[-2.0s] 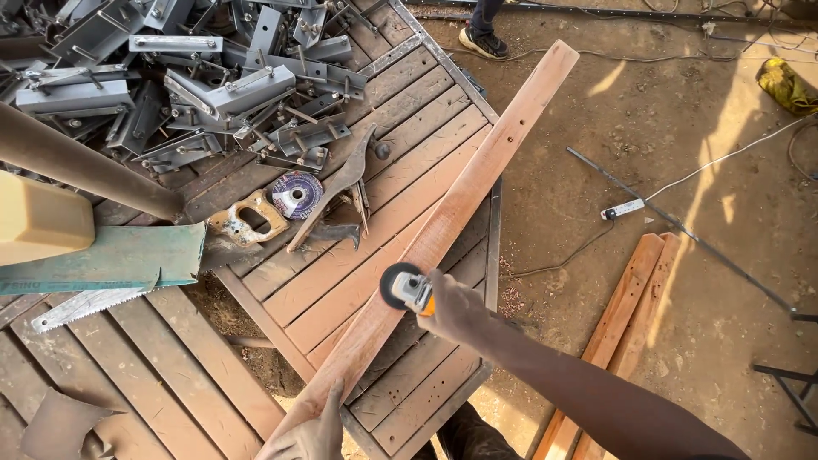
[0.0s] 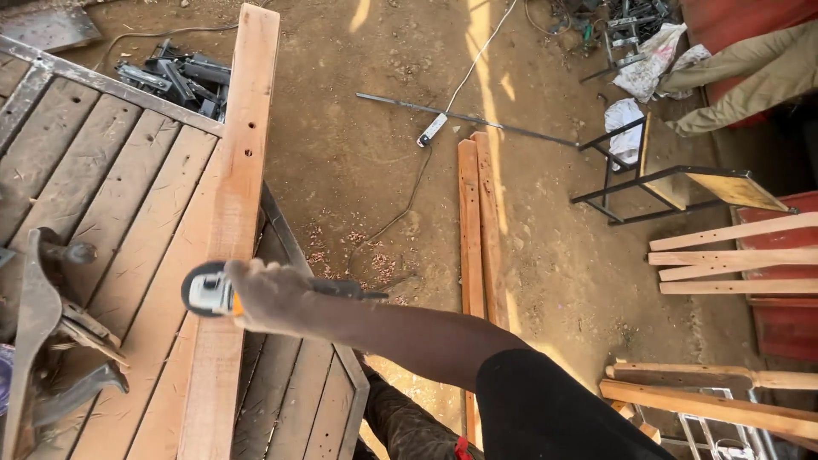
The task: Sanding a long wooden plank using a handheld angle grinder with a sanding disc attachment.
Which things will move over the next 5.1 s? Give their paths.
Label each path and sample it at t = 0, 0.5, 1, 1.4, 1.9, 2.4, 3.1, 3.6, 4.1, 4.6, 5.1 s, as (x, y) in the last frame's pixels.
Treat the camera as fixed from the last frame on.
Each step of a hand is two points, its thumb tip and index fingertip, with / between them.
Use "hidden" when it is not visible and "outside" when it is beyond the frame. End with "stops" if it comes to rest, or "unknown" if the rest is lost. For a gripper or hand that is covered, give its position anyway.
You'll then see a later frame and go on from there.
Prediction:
orange and black angle grinder: (227, 294) (251, 246) (264, 268) (256, 313) (253, 313) (246, 355) (241, 432) (243, 397) (254, 273) (239, 354) (240, 251)
right hand: (242, 316)/(240, 280) (255, 265)/(265, 230) (267, 291)/(272, 248) (264, 332)/(267, 289) (261, 337)/(261, 291) (256, 380)/(254, 331) (253, 450)/(241, 408) (254, 419)/(247, 373) (260, 298)/(269, 254) (249, 374)/(241, 331) (243, 281)/(253, 233)

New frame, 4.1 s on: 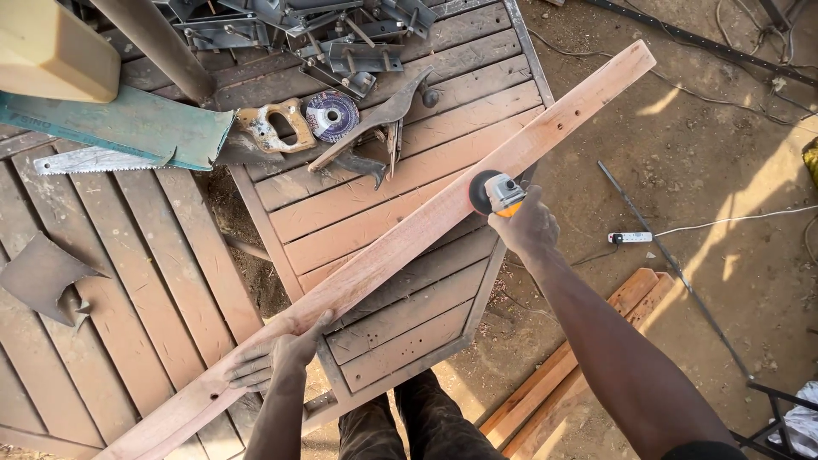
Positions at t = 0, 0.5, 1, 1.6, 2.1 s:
orange and black angle grinder: (507, 199) (448, 236) (514, 179) (441, 229) (435, 269)
left hand: (343, 320)/(307, 335) (331, 312)/(292, 335) (331, 312)/(301, 342) (485, 313)/(460, 300) (489, 360)/(457, 350)
right hand: (496, 217)/(526, 197) (440, 254)/(462, 225) (498, 198)/(530, 177) (428, 259)/(448, 211) (417, 313)/(427, 262)

